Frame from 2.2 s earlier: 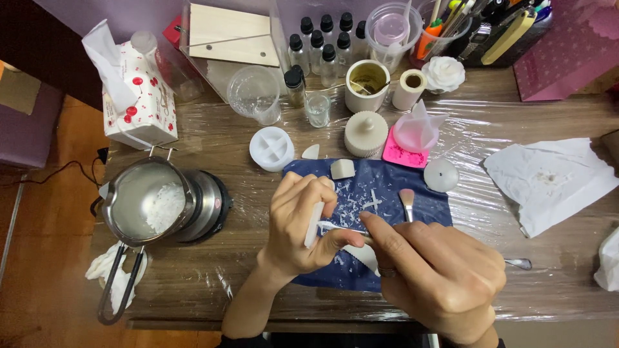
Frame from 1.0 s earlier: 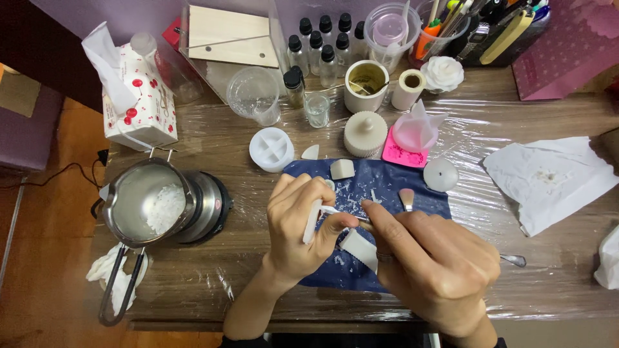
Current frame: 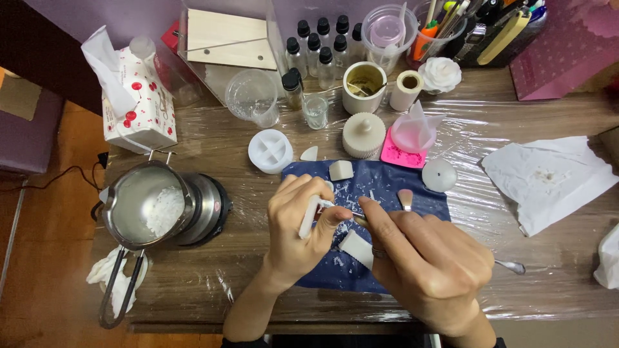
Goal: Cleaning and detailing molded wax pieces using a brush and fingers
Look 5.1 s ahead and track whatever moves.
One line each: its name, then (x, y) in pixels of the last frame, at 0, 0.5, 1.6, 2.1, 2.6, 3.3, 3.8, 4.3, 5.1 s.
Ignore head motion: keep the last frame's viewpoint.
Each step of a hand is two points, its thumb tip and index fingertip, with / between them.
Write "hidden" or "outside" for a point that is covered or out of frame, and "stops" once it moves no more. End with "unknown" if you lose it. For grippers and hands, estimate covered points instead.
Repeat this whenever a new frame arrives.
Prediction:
flat white wax slab: (309, 217) (303, 206) (319, 218) (324, 211) (325, 216) (319, 224) (320, 225) (320, 222) (322, 227)
double-ended metal carving spatula: (357, 216) (363, 212) (343, 240) (341, 232) (328, 232) (333, 242) (345, 243) (333, 239) (342, 241)
left hand: (348, 214)/(329, 211) (361, 220)/(333, 219) (371, 245)/(339, 220) (371, 234)/(361, 214) (364, 222)/(332, 227) (369, 247)/(324, 235) (373, 255)/(326, 235) (360, 243)/(330, 230) (363, 259)/(330, 236)
right hand: (405, 218)/(363, 201) (395, 210)/(373, 203) (382, 237)/(353, 223) (385, 224)/(357, 219) (373, 223)/(359, 224) (379, 234)/(354, 231) (379, 240)/(351, 226) (386, 233)/(353, 223) (372, 235)/(355, 225)

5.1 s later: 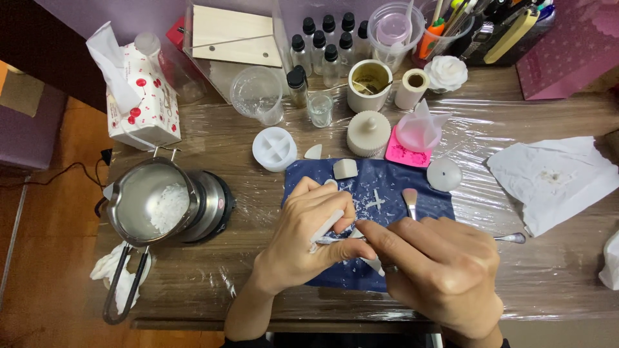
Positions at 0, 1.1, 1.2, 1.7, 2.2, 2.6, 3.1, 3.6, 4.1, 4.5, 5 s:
flat white wax slab: (327, 225) (324, 225) (323, 224) (323, 224) (323, 226) (322, 228) (321, 228) (336, 226) (331, 234) (330, 223) (342, 172)
double-ended metal carving spatula: (346, 240) (359, 233) (359, 233) (361, 230) (363, 228) (363, 226) (366, 224) (379, 221) (377, 222) (379, 211) (436, 186)
left hand: (369, 257)/(334, 234) (373, 252)/(337, 228) (372, 251)/(335, 229) (375, 244)/(334, 229) (378, 240)/(334, 230) (380, 237)/(333, 231) (381, 234)/(337, 232) (367, 224)/(363, 218) (364, 216)/(355, 225) (364, 204)/(357, 215) (393, 200)/(370, 207)
right hand: (377, 233)/(360, 223) (391, 224)/(366, 220) (386, 222)/(367, 220) (397, 222)/(368, 216) (396, 215)/(371, 217) (390, 214)/(371, 215) (395, 211)/(374, 213) (407, 212)/(386, 210) (411, 208)/(382, 208) (405, 208)/(386, 202) (441, 193)/(444, 190)

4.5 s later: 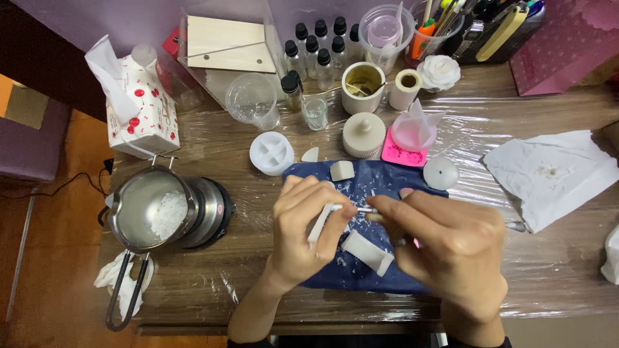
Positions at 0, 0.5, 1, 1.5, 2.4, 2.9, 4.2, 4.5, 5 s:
flat white wax slab: (320, 223) (337, 173) (345, 190) (317, 213) (314, 215) (308, 219) (312, 223) (309, 225) (304, 227)
double-ended metal carving spatula: (369, 210) (428, 183) (404, 199) (361, 233) (359, 221) (358, 215) (353, 238) (353, 235) (354, 224)
left hand: (353, 203)/(348, 214) (388, 199)/(367, 206) (374, 221)/(358, 199) (366, 247)/(331, 215) (352, 235)/(331, 211) (350, 225)/(324, 212) (354, 249)/(328, 224) (354, 251)/(328, 226) (348, 231)/(324, 218)
right hand: (395, 206)/(376, 201) (433, 190)/(437, 187) (416, 210)/(408, 194) (383, 232)/(368, 220) (378, 213)/(366, 208) (385, 206)/(366, 203) (382, 230)/(358, 224) (385, 226)/(360, 220) (391, 214)/(361, 213)

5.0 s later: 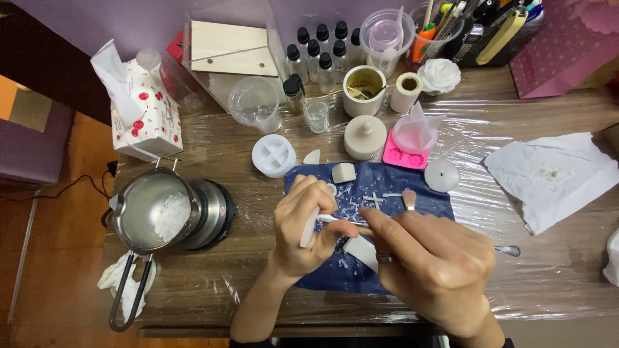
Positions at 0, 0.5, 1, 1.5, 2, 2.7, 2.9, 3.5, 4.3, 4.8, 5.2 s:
double-ended metal carving spatula: (359, 224) (361, 221) (359, 241) (358, 236) (354, 218) (359, 239) (358, 240) (359, 234) (358, 226) (359, 222) (363, 213)
left hand: (353, 231)/(329, 218) (358, 227)/(329, 221) (364, 246)/(333, 225) (358, 244)/(330, 226) (344, 214)/(325, 209) (356, 238)/(329, 222) (356, 241)/(330, 226) (352, 234)/(327, 223) (349, 223)/(326, 216) (349, 221)/(326, 215) (348, 207)/(335, 209)
right hand: (396, 215)/(366, 213) (392, 215)/(368, 209) (375, 239)/(363, 227) (376, 230)/(364, 220) (382, 209)/(361, 204) (377, 233)/(362, 225) (381, 230)/(363, 225) (392, 224)/(363, 218) (391, 222)/(364, 210) (386, 215)/(365, 210) (382, 211)/(371, 202)

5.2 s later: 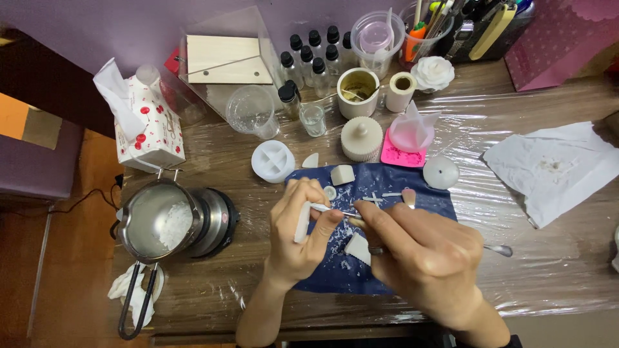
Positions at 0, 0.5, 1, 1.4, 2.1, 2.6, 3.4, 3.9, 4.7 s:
flat white wax slab: (302, 221) (307, 217) (303, 226) (303, 224) (303, 225) (304, 217) (309, 238) (307, 239) (303, 235)
double-ended metal carving spatula: (352, 215) (352, 236) (351, 241) (350, 236) (351, 228) (349, 243) (350, 254) (351, 251) (352, 240)
left hand: (337, 209)/(325, 212) (348, 234)/(323, 220) (347, 237)/(320, 227) (342, 236)/(321, 223) (342, 227)/(317, 217) (344, 238)/(319, 215) (344, 257)/(326, 240) (344, 255)/(324, 239) (344, 241)/(321, 228)
right hand: (371, 212)/(360, 204) (368, 233)/(353, 221) (372, 237)/(353, 226) (377, 230)/(352, 223) (368, 222)/(355, 215) (377, 244)/(352, 228) (376, 246)/(350, 238) (381, 245)/(354, 237) (370, 230)/(355, 223)

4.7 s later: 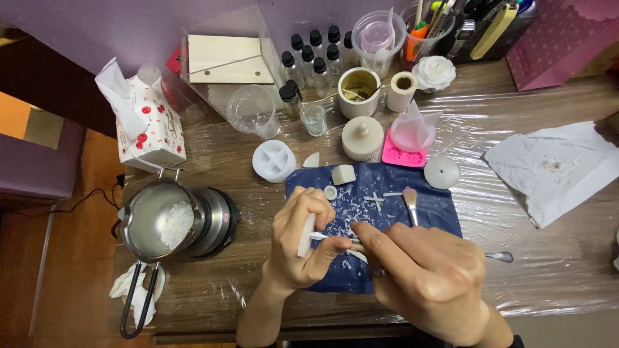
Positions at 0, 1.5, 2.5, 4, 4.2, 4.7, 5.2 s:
flat white wax slab: (306, 235) (301, 254) (299, 256) (306, 206) (305, 200) (321, 200) (327, 209)
double-ended metal carving spatula: (354, 241) (347, 245) (347, 244) (370, 226) (375, 225) (374, 222) (364, 225)
left hand: (346, 242)/(324, 228) (345, 254)/(338, 229) (340, 248)/(322, 241) (305, 199)/(316, 207) (309, 203)/(320, 203) (329, 210)/(348, 193) (346, 225)/(356, 203)
right hand: (373, 230)/(358, 224) (384, 241)/(349, 223) (376, 240)/(351, 222) (406, 221)/(376, 210) (403, 220)/(379, 208) (397, 220)/(378, 204) (389, 220)/(370, 208)

